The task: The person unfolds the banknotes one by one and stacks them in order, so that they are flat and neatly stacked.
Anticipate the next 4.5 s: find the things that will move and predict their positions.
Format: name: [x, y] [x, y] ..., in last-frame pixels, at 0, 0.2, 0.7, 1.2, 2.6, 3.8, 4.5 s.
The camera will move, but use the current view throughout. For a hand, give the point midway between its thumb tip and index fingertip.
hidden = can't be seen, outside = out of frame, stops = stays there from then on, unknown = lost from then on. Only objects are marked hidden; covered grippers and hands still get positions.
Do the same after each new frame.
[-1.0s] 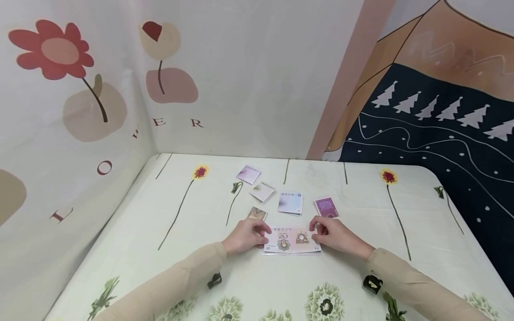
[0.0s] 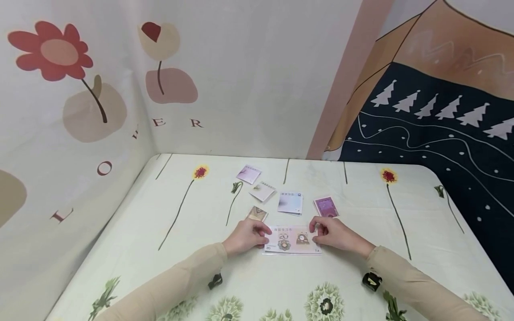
left hand: [262, 240] [262, 240] [262, 239] [262, 239] [248, 210] [231, 185] [247, 188]
right hand: [306, 237] [306, 237] [306, 237] [307, 239] [306, 217] [291, 201] [292, 203]

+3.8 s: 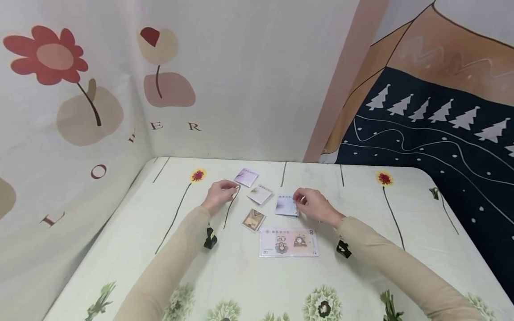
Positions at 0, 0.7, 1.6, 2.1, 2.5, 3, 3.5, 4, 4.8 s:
left hand: [229, 188] [245, 190] [269, 199] [275, 197] [278, 200] [277, 198] [278, 200] [288, 205] [287, 201]

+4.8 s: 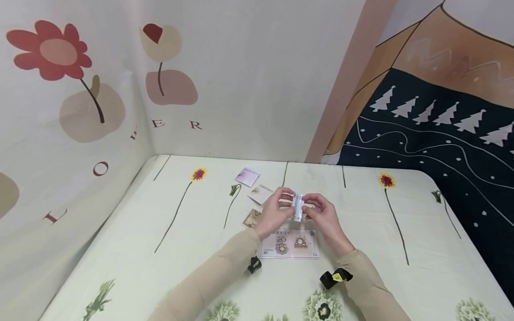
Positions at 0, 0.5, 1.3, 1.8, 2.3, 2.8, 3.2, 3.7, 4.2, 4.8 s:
light blue 10 banknote: [298, 208] [299, 210] [298, 210] [298, 213] [297, 219] [294, 229] [292, 234] [290, 241] stops
left hand: [288, 201] [279, 205] [267, 206] [267, 207] [266, 213] [263, 224] [261, 229] [259, 236] [259, 239] [260, 241]
right hand: [297, 203] [306, 206] [316, 208] [315, 210] [314, 214] [311, 223] [309, 230] [305, 235] stops

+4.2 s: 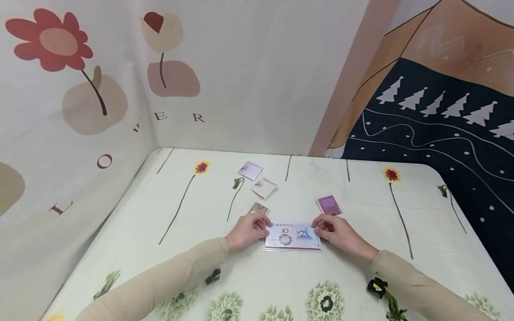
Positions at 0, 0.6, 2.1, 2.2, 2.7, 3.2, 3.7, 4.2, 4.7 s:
left hand: [262, 231] [263, 234] [254, 220] [252, 216] [237, 188] [233, 169] [236, 167] stops
right hand: [307, 230] [306, 231] [301, 228] [299, 226] [290, 212] [276, 197] [261, 185] [248, 174] [247, 177]

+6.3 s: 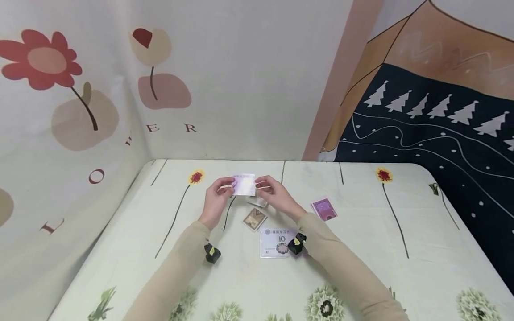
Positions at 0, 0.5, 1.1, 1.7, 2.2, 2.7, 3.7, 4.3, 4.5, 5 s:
light purple 5 banknote: [244, 185] [260, 190] [274, 199] [284, 203] [285, 207] [284, 206] [290, 210] [289, 213] [288, 220] [290, 232]
left hand: [227, 185] [243, 191] [257, 200] [273, 205] [278, 203] [270, 201] [259, 206] [257, 211] [256, 216] [258, 231]
right hand: [250, 187] [266, 190] [279, 198] [284, 203] [280, 204] [283, 205] [305, 210] [304, 208] [304, 214] [303, 227]

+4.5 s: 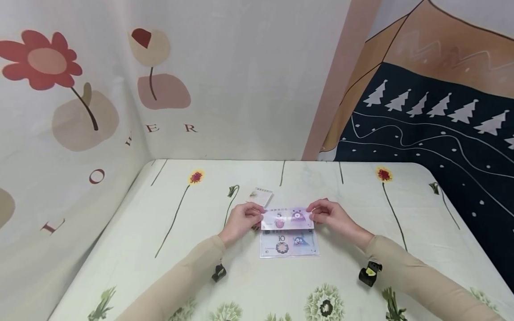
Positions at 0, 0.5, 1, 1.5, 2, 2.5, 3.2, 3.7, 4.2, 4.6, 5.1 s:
light purple 5 banknote: [288, 219] [289, 232] [290, 240] stops
left hand: [256, 216] [257, 230] [259, 239] [259, 240] [261, 241] [261, 242] [255, 229] [247, 215] [239, 203] [239, 193] [241, 193]
right hand: [303, 214] [303, 226] [302, 233] [302, 236] [302, 238] [302, 236] [295, 225] [287, 217] [275, 201] [265, 197] [261, 198]

